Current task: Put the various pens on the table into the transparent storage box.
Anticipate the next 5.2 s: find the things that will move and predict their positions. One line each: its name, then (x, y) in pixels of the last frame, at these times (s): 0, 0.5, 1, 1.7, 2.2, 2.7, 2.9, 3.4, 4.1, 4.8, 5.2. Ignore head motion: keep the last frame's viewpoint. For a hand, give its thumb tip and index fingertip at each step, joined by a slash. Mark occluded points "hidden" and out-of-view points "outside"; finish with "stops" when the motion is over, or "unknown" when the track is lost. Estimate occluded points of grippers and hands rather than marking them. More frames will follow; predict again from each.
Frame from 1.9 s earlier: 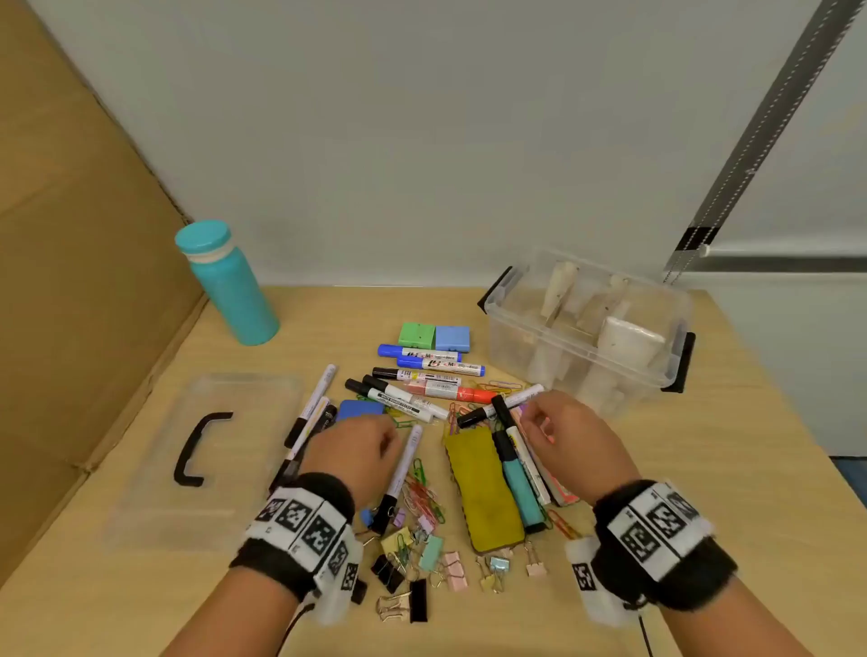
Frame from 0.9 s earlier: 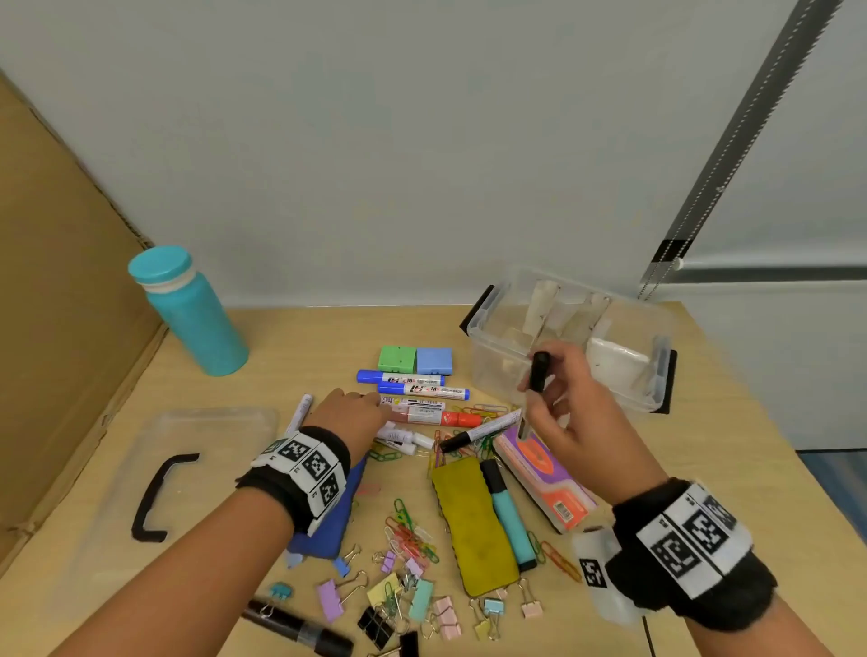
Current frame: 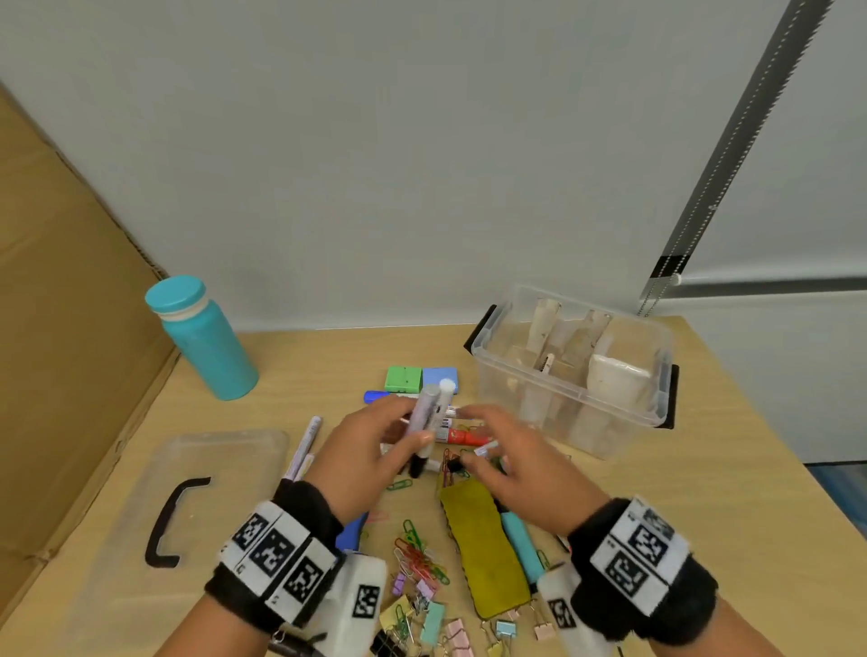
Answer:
pale lilac marker with black cap: (420, 417) (380, 401) (385, 443) (586, 339) hidden hidden hidden hidden hidden hidden hidden
white marker with black cap: (433, 423) (575, 311) (552, 360) hidden hidden hidden hidden hidden hidden hidden hidden
white marker with black cap: (404, 460) (404, 460) (404, 460) (404, 460) (404, 460) (404, 460) (404, 460) (406, 454) (305, 439) (311, 459) (312, 459)
red marker: (463, 436) (463, 436) (463, 436) (463, 436) (463, 436) (463, 436) (463, 436) (463, 436) (437, 430) (572, 342) hidden
left hand: (432, 432)/(439, 414) (393, 416)/(402, 379) (385, 456)/(397, 418) (553, 372)/(574, 329) (570, 371)/(577, 351) (373, 456)/(392, 430) (357, 455)/(385, 424) (365, 451)/(378, 425) (305, 451)/(286, 458) (300, 459)/(289, 461) (300, 463)/(289, 463)
right hand: (463, 451)/(451, 414) (551, 355)/(553, 343) (564, 346)/(560, 349) (626, 390)/(659, 360) (629, 391)/(654, 363) (631, 390)/(656, 360) (630, 391)/(652, 363) (477, 428)/(466, 414) (452, 426)/(456, 420) (564, 343)/(564, 333) (562, 351)/(552, 352)

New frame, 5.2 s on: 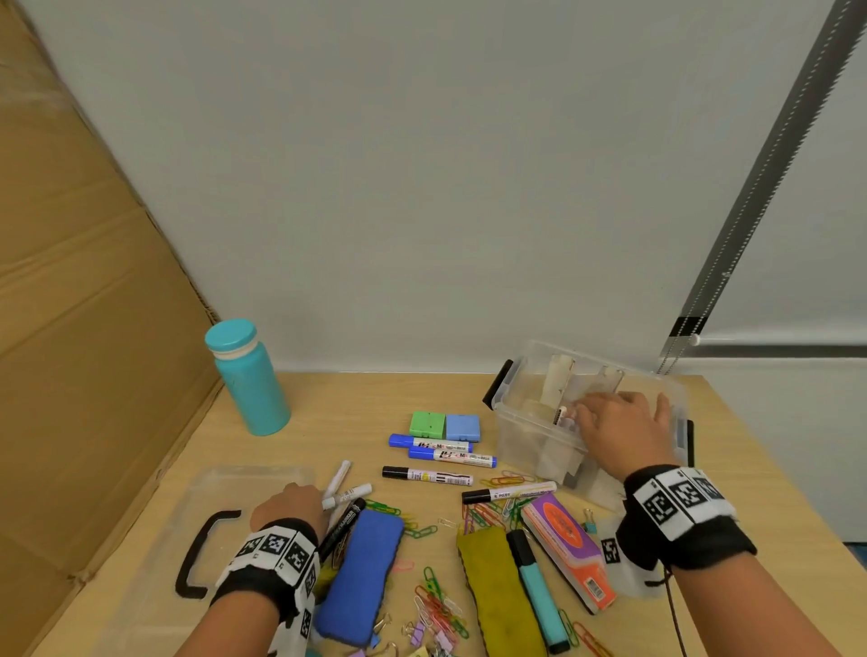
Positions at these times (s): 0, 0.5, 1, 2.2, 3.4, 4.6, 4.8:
white marker with black cap: (347, 496) (472, 432) (617, 377) hidden hidden hidden hidden
pale lilac marker with black cap: (336, 480) (460, 430) (605, 378) hidden hidden hidden hidden
white marker with black cap: (509, 492) (509, 492) (509, 492) (509, 492) (578, 404) hidden hidden
black-capped marker with yellow label: (428, 475) (428, 475) (428, 475) (444, 486) (450, 475) hidden hidden
left hand: (327, 502)/(316, 501) (448, 451)/(439, 464) (579, 402)/(570, 406) (412, 480)/(415, 477) (409, 471)/(412, 476) (585, 400)/(571, 403) (582, 389)/(577, 376)
right hand: (584, 405)/(574, 405) (632, 433)/(662, 411) (634, 431)/(659, 411) (535, 473)/(518, 456) (583, 408)/(572, 388) (641, 433)/(664, 404) (641, 432)/(663, 405)

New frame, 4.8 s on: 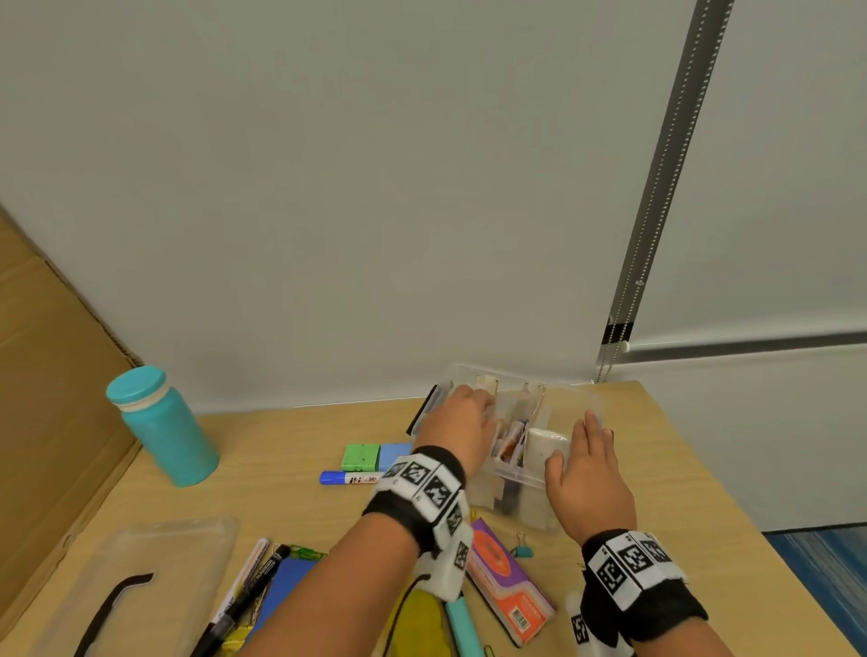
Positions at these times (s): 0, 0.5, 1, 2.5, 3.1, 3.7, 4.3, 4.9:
blue-capped whiteboard marker: (355, 478) (355, 478) (377, 486) (355, 488) (476, 452) (515, 429) hidden hidden
teal highlighter with black cap: (463, 627) (463, 627) (463, 627) (490, 430) stops
pair of slim black and white pens: (242, 596) (242, 596) (242, 596) (242, 596) (242, 596) (242, 596) (268, 564) (249, 577)
left hand: (493, 413)/(491, 398) (339, 496)/(356, 462) (340, 502)/(361, 475) (351, 498)/(350, 489) (468, 486)/(469, 435) (492, 437)/(502, 418) (266, 578)/(273, 548) (241, 609)/(223, 604)
right hand: (558, 450)/(581, 419) (558, 452)/(578, 421) (458, 549)/(446, 535) (482, 430)/(482, 430) (567, 451)/(583, 421) (564, 453)/(583, 422) (563, 461)/(574, 447) (353, 604)/(346, 602)

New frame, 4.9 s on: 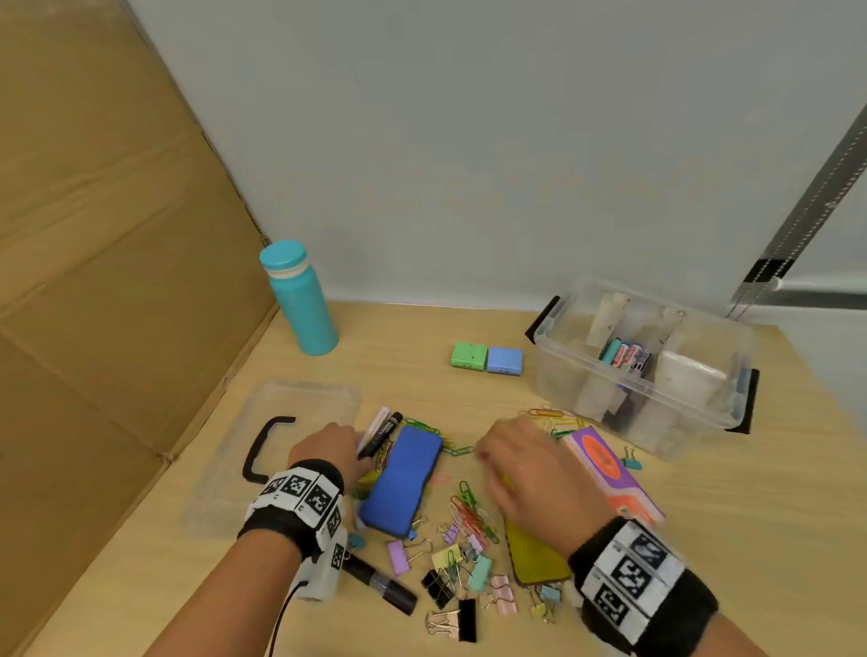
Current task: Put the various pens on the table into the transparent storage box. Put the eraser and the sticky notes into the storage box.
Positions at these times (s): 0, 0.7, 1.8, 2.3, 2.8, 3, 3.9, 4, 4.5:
thick black marker: (379, 582) (378, 585) (645, 329) (639, 355) (642, 364) stops
pair of slim black and white pens: (378, 433) (375, 421) (421, 383) (425, 396) (481, 390) (577, 345) (614, 348) stops
yellow whiteboard eraser: (534, 550) (534, 550) (534, 550) (534, 550) (534, 550) (534, 550) (534, 550) (534, 550) (534, 520)
left hand: (371, 457)/(354, 450) (367, 444)/(356, 442) (412, 411)/(411, 409) (416, 424)/(416, 423) (479, 413)/(480, 411) (574, 369)/(568, 354) (597, 355)/(602, 337) (561, 393)/(558, 378) (569, 514)/(513, 444)
right hand: (487, 466)/(480, 463) (415, 613)/(414, 578) (656, 309)/(669, 292) (652, 320)/(656, 327) (681, 367)/(713, 343) (686, 371)/(723, 348) (686, 370)/(707, 352) (682, 370)/(700, 353) (637, 408)/(639, 368)

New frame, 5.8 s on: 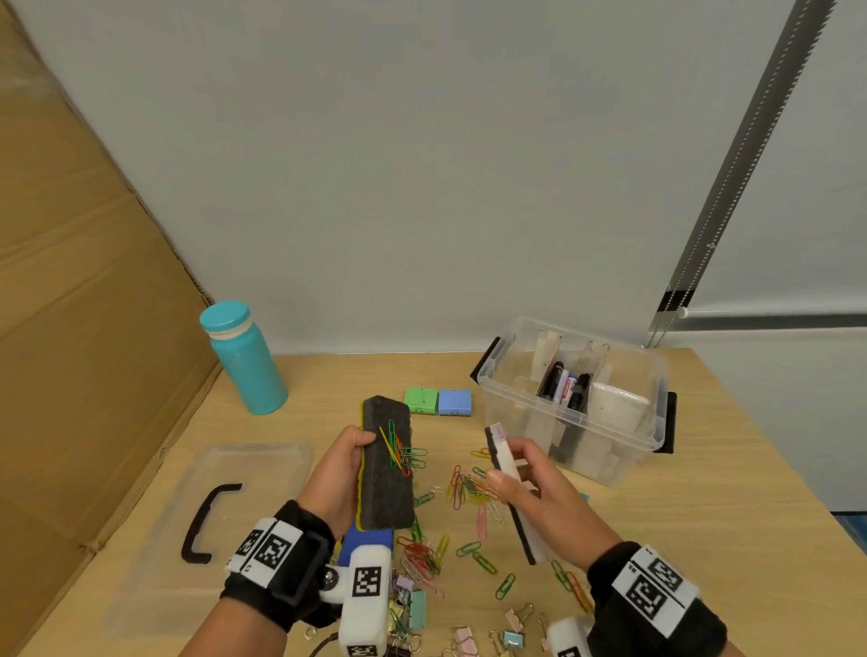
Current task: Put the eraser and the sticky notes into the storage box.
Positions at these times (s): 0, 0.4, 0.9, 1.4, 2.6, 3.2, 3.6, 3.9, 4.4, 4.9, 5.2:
yellow whiteboard eraser: (386, 463) (407, 468) (415, 472) (415, 478) (409, 468) (386, 472) (372, 486) (373, 491) (373, 496) (437, 485) (470, 452)
eraser in purple and orange sleeve: (516, 492) (450, 504) (451, 520) (452, 517) (442, 525) (481, 498) (526, 368) (518, 357) (496, 397) (508, 389) (508, 389)
left hand: (370, 437)/(405, 440) (393, 436)/(422, 446) (404, 440)/(432, 451) (408, 444)/(436, 454) (402, 436)/(426, 433) (387, 439)/(403, 439) (379, 457)/(387, 445) (375, 459)/(385, 449) (382, 466)/(383, 447) (430, 462)/(456, 464) (395, 505)/(366, 468)
right hand: (488, 471)/(489, 447) (421, 544)/(426, 473) (428, 559)/(431, 490) (429, 557)/(431, 484) (434, 556)/(425, 492) (465, 535)/(463, 466) (523, 385)/(515, 339) (534, 363)/(525, 344) (505, 362)/(493, 360) (460, 454)/(450, 433) (480, 427)/(476, 419)

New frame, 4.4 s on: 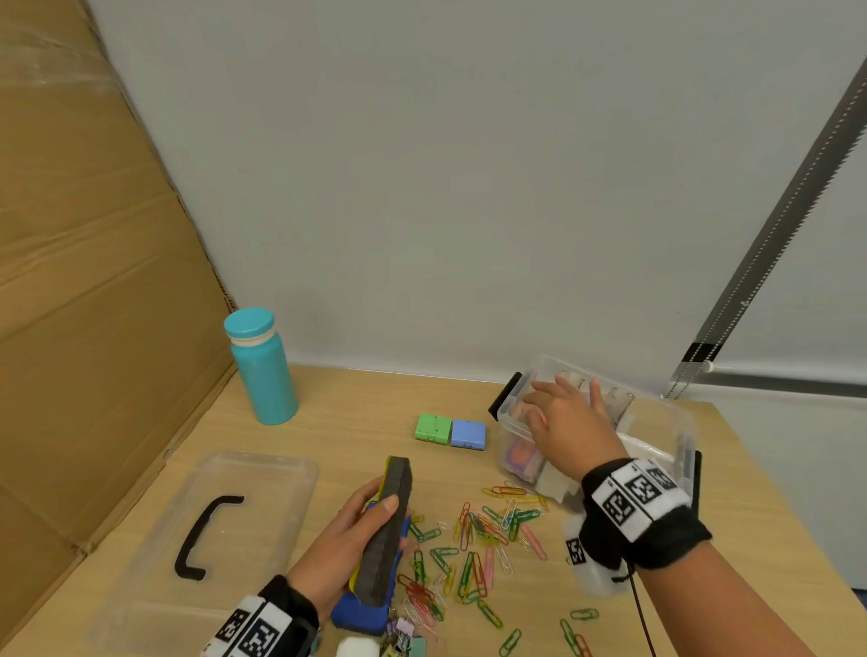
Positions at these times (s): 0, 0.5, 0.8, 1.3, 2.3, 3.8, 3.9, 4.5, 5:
yellow whiteboard eraser: (383, 530) (454, 529) (493, 497) (565, 383) (525, 427) (549, 423) (549, 423) hidden hidden
blue whiteboard eraser: (363, 603) (363, 603) (376, 567) (377, 535) (393, 497) (478, 451) (510, 419) (565, 391) (555, 420)
eraser in purple and orange sleeve: (523, 440) (552, 443) (552, 443) (552, 443) hidden hidden hidden hidden hidden
left hand: (396, 499)/(398, 478) (450, 502)/(476, 508) (402, 540)/(375, 495) (398, 522)/(374, 478) (386, 477)/(414, 465) (488, 443)/(479, 403) (517, 423)/(508, 385) (571, 401)/(554, 395) (547, 401)/(546, 371)
right hand: (531, 402)/(517, 398) (483, 500)/(473, 474) (505, 472)/(503, 464) (574, 387)/(578, 372) (529, 400)/(517, 399) (502, 493)/(494, 454) (557, 466)/(552, 442) (658, 459)/(686, 428) (656, 458)/(674, 421)

